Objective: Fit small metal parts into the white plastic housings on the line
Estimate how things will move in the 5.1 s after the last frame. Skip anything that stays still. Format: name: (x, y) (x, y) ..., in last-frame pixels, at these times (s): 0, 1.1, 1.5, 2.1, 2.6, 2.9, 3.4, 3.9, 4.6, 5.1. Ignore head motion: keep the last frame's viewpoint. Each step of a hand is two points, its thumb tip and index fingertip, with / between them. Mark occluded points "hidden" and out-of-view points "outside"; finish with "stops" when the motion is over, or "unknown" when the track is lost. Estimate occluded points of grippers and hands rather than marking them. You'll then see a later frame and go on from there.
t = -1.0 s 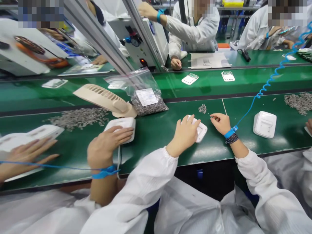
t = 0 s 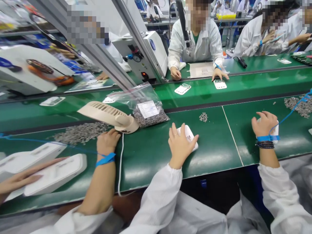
white plastic housing: (186, 138) (138, 143) stops
white plastic housing: (268, 130) (194, 153) (191, 148) (196, 143) (198, 141) (196, 139) (195, 139) (196, 139) (194, 140) (193, 140)
left hand: (195, 136)/(183, 124) (145, 137)/(136, 128) (171, 136)/(172, 128) (195, 141)/(198, 136) (194, 136)/(197, 131) (191, 135)/(198, 129) (194, 137)/(197, 128) (193, 134)/(197, 130) stops
right hand: (255, 118)/(256, 113) (188, 166)/(178, 152) (180, 147)/(179, 135) (206, 119)/(204, 119) (206, 116)/(204, 115) (202, 125)/(201, 124) (198, 134)/(196, 135) (197, 133)/(196, 135) (198, 136)/(199, 137) (197, 137)/(197, 137)

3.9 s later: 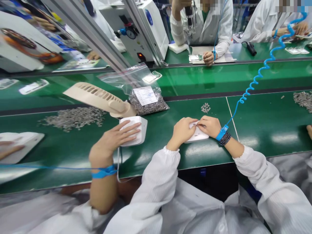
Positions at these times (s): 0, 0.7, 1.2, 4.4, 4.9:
white plastic housing: (196, 131) (195, 131) (193, 131) (130, 129) (130, 129)
white plastic housing: hidden hidden hidden (273, 127) (200, 131)
left hand: (194, 125)/(198, 121) (193, 126)/(198, 121) (193, 125)/(198, 121) (176, 125)/(178, 120) (201, 107)/(201, 107)
right hand: (198, 124)/(197, 126) (198, 128)/(200, 129) (198, 128)/(198, 128) (257, 120)/(273, 104) (201, 142)/(190, 123)

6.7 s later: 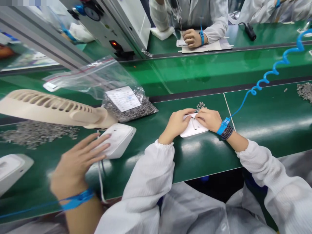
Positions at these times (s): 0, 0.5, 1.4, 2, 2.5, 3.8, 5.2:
white plastic housing: (194, 125) (194, 125) (194, 125) (141, 144) (111, 145) stops
left hand: (189, 116)/(196, 112) (191, 119)/(196, 112) (186, 114)/(188, 106) (146, 146)/(136, 140) (172, 138)/(175, 134) (202, 116)/(202, 106) unknown
right hand: (196, 118)/(195, 120) (196, 118)/(197, 120) (206, 107)/(202, 107) (208, 105)/(204, 104) (208, 105)/(204, 105) (205, 108)/(201, 109) (207, 105)/(204, 98)

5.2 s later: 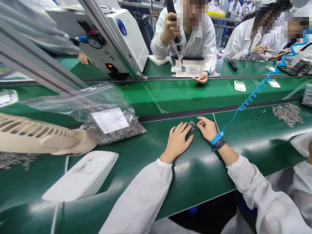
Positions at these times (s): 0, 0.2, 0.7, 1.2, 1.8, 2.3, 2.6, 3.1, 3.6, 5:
right hand: (198, 125)/(196, 119) (197, 125)/(196, 119) (197, 126)/(195, 121) (199, 127)/(197, 126) (200, 128)/(200, 127) (201, 128)/(200, 127) (200, 127)/(199, 126) (199, 126)/(197, 127) (194, 129)/(192, 129) (201, 148)/(200, 141)

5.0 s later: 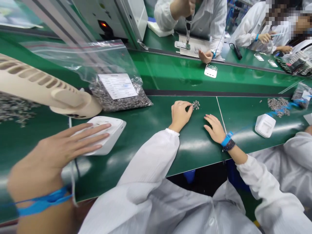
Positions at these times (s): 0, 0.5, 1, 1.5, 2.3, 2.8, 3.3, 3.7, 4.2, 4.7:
white plastic housing: (265, 125) (265, 125) (265, 125) (265, 125) (198, 130) (193, 129) (194, 129) (193, 125) stops
left hand: (192, 106)/(193, 106) (192, 106)/(193, 107) (191, 107)/(192, 107) (190, 107)/(190, 107) (192, 106)/(193, 108) (194, 110)/(196, 111) (193, 118)/(198, 114) (189, 117)/(197, 114) (189, 118)/(196, 114) (191, 120)/(196, 114)
right hand: (204, 125)/(202, 120) (191, 153)/(191, 135) (223, 121)/(226, 112) (209, 171)/(204, 160) (203, 143)/(200, 123) (194, 114)/(194, 110) (197, 112)/(195, 112) (196, 119)/(193, 121) (195, 118)/(194, 120) (196, 122)/(194, 124)

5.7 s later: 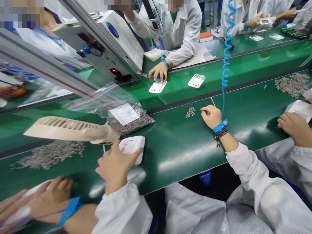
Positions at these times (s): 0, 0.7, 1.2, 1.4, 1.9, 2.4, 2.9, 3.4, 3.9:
white plastic housing: (130, 151) (65, 169) (65, 169) (65, 169) hidden hidden hidden hidden hidden
white plastic housing: (299, 110) (299, 110) (261, 117) (227, 120) (194, 127) (197, 126) stops
left hand: (141, 144)/(120, 141) (185, 130)/(184, 123) (189, 117)/(186, 110) (187, 116)/(186, 111) (184, 114)/(187, 114) (187, 113)/(189, 115) (198, 122)/(198, 118) (199, 123)/(201, 114) (196, 122)/(201, 113)
right hand: (204, 110)/(200, 111) (231, 107)/(228, 103) (259, 112)/(268, 102) (229, 128)/(228, 108) (198, 138)/(185, 120) (193, 115)/(193, 113) (198, 121)/(198, 120) (202, 121)/(200, 122) (201, 122)/(199, 124)

